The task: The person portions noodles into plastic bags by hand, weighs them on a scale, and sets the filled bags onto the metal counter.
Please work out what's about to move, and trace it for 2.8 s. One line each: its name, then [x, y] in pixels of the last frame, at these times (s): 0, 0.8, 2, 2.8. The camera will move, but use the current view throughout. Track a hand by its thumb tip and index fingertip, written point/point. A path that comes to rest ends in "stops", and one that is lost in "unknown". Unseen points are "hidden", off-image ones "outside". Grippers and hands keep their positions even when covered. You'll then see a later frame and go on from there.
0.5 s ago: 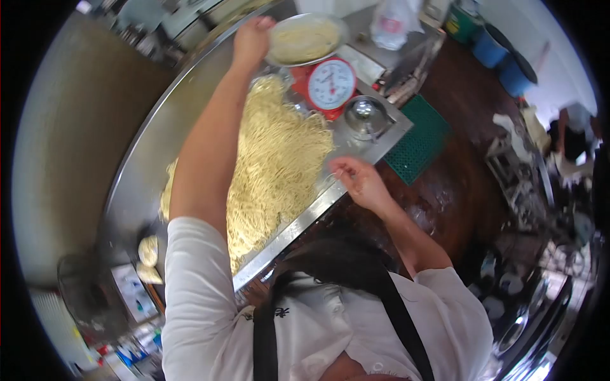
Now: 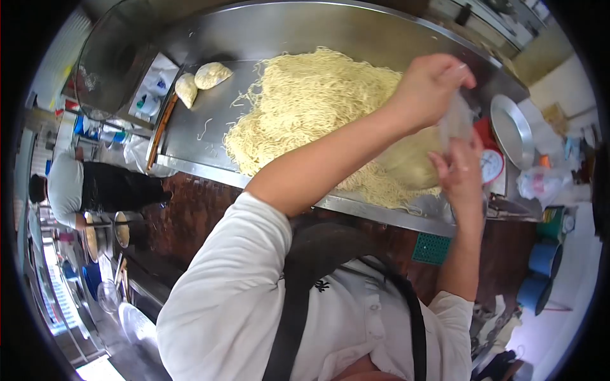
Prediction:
clear plastic bag of noodles: [419, 155] [220, 114] [215, 123] [215, 123]
handful of yellow noodles: hidden hidden [273, 70] [196, 23]
left hand: [463, 71]/[467, 86] [192, 95]/[198, 96] [261, 120]/[260, 113] [248, 109]/[258, 99]
right hand: [434, 156]/[442, 135] [245, 137]/[245, 130] [254, 60]/[255, 52] outside

